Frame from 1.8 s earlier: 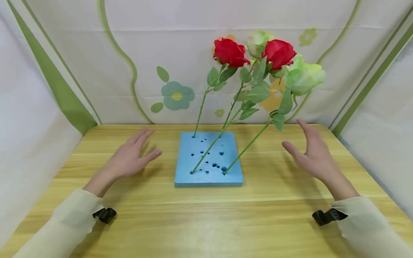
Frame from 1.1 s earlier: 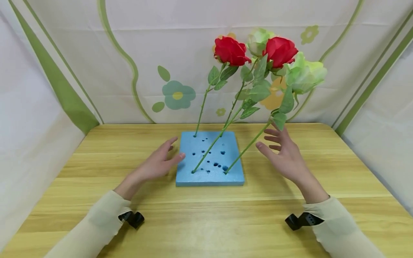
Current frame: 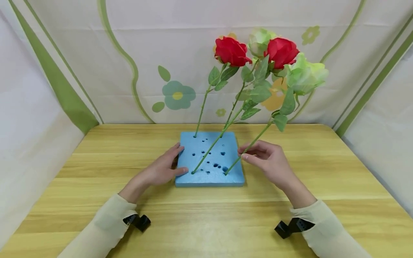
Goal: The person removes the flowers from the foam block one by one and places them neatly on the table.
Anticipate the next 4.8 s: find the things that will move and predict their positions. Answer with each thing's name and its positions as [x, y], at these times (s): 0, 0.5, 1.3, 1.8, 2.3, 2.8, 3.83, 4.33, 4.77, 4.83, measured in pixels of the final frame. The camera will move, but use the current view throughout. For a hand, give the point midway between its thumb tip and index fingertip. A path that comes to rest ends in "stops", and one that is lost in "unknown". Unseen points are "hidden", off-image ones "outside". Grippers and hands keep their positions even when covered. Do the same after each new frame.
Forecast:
pale green rose: [275, 118] [275, 118] [273, 118] [274, 118] [283, 116] [288, 115] [289, 121] [282, 129] [279, 135] [279, 135]
right hand: [243, 155] [244, 157] [246, 154] [248, 151] [255, 146] [268, 135] [279, 135] [279, 138] [277, 142] [277, 142]

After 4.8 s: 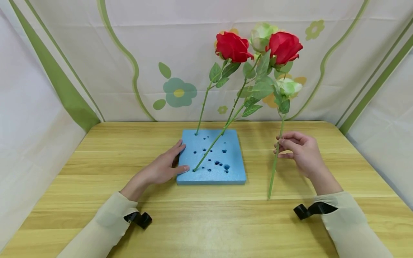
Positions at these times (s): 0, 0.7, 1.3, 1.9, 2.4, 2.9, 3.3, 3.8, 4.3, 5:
pale green rose: [281, 133] [276, 147] [272, 152] stops
right hand: [280, 140] [277, 150] [274, 156] [274, 157] [274, 156] [274, 156] [274, 155] [276, 148] [258, 140] [223, 138]

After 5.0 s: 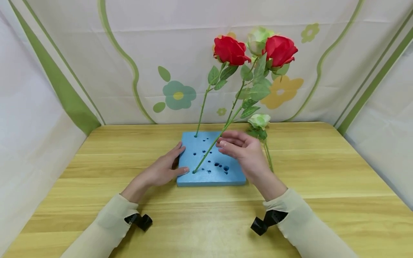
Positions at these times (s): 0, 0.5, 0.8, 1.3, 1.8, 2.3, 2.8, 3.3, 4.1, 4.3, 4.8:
red rose: [238, 112] [240, 113] [242, 114] [243, 113] [254, 113] [265, 113] [276, 121] [284, 130] [290, 142] [288, 143] [286, 150]
right hand: [222, 139] [218, 138] [220, 138] [222, 138] [235, 129] [256, 121] [273, 127] [285, 135] [293, 148] [292, 149] [288, 155]

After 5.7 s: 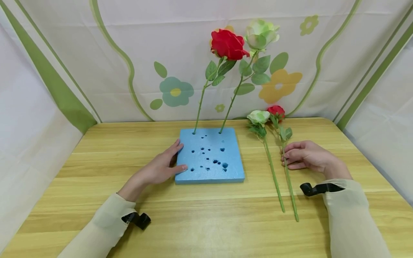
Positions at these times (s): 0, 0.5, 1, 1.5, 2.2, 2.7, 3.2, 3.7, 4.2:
right hand: [286, 153] [289, 146] [283, 133] [268, 127] [244, 112] [234, 108] [230, 104] [232, 100] unknown

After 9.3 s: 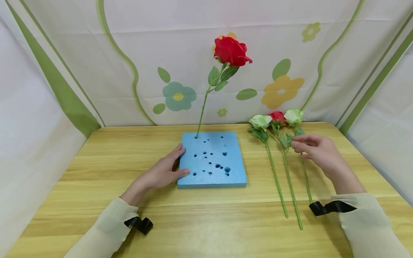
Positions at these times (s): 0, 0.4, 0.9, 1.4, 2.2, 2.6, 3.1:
right hand: [294, 141] [264, 125] [228, 110] [208, 110] [200, 110] [201, 106] unknown

